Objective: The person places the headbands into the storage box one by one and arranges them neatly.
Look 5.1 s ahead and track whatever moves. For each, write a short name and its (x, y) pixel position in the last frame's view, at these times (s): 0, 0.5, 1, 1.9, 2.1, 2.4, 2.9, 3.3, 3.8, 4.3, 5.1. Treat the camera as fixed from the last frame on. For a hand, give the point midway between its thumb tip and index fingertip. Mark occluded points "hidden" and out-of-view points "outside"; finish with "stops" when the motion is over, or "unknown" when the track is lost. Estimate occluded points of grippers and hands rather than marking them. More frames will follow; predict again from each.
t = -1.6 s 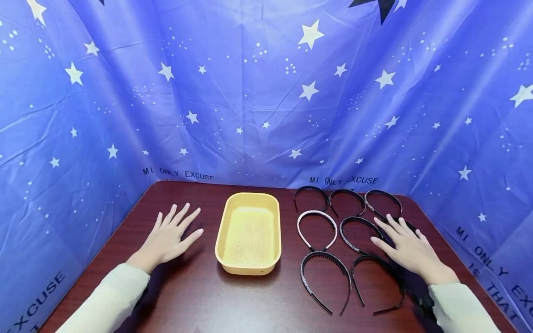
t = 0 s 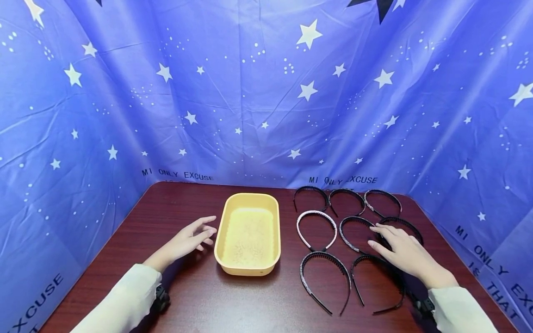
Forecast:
right hand: (375, 236) (371, 239) (367, 240) (355, 248) (353, 249) (350, 253) (341, 256) stops

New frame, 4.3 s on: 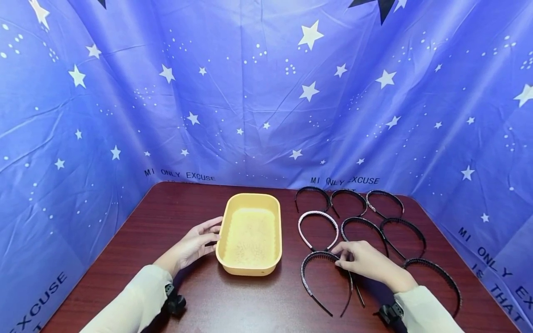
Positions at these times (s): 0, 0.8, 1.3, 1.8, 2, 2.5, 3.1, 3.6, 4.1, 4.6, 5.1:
black toothed headband with label: (326, 280) (326, 280) (326, 279) (325, 275) (324, 273) (322, 268) (319, 258) (311, 253) (303, 247) (295, 241) (282, 232)
right hand: (339, 260) (339, 259) (338, 257) (338, 253) (338, 252) (336, 246) (332, 236) (324, 231) (317, 226) (310, 223) (299, 215)

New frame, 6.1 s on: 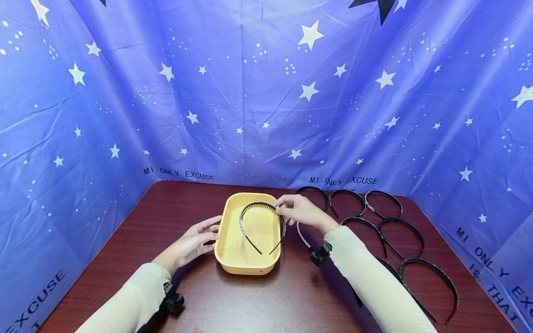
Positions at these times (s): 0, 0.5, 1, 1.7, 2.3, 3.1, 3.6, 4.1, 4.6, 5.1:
black toothed headband with label: (262, 226) (253, 227) (246, 223) (247, 221) (248, 221) (249, 223) stops
right hand: (279, 210) (269, 211) (263, 209) (264, 207) (264, 209) (266, 209) (265, 209) (264, 208) (265, 206) (270, 206)

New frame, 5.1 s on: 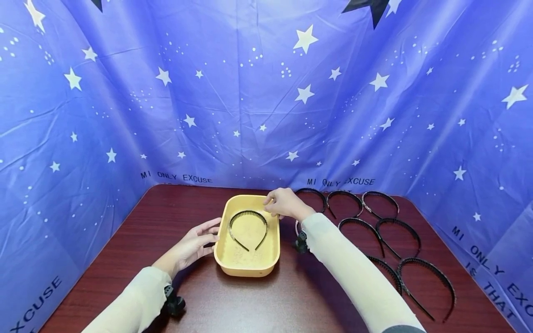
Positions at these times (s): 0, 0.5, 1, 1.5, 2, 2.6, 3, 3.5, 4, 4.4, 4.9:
right hand: (268, 208) (276, 211) (283, 215) (293, 214) (303, 218) (314, 225) (325, 230) (339, 235) (351, 239) (361, 243) (375, 252)

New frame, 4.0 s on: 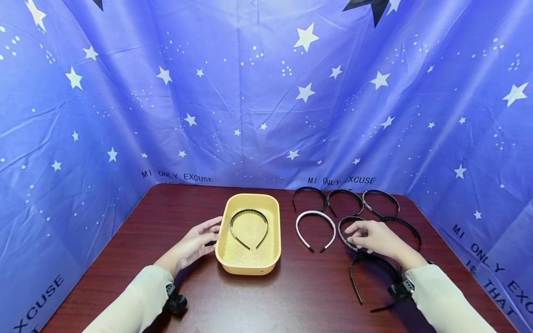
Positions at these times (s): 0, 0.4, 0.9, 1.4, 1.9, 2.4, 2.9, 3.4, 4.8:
right hand: (352, 237) (362, 241) (376, 250) (391, 256) (392, 261) (391, 263) (391, 264) (393, 263) (385, 251)

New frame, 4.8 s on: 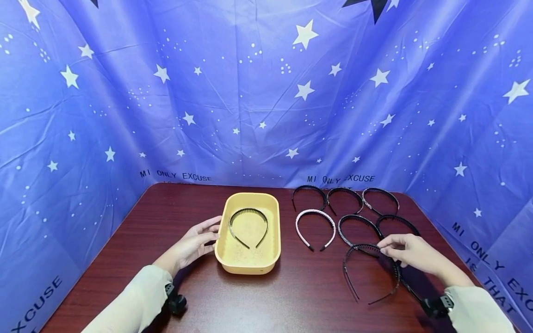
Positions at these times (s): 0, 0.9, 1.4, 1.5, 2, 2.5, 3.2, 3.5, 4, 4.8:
black toothed headband: (371, 272) (363, 265) (356, 261) (354, 260) (345, 255) (335, 251) (321, 243) (314, 242) (301, 236) (274, 229)
right hand: (385, 250) (376, 244) (368, 239) (366, 238) (357, 233) (346, 228) (331, 221) (323, 221) (311, 216) (283, 209)

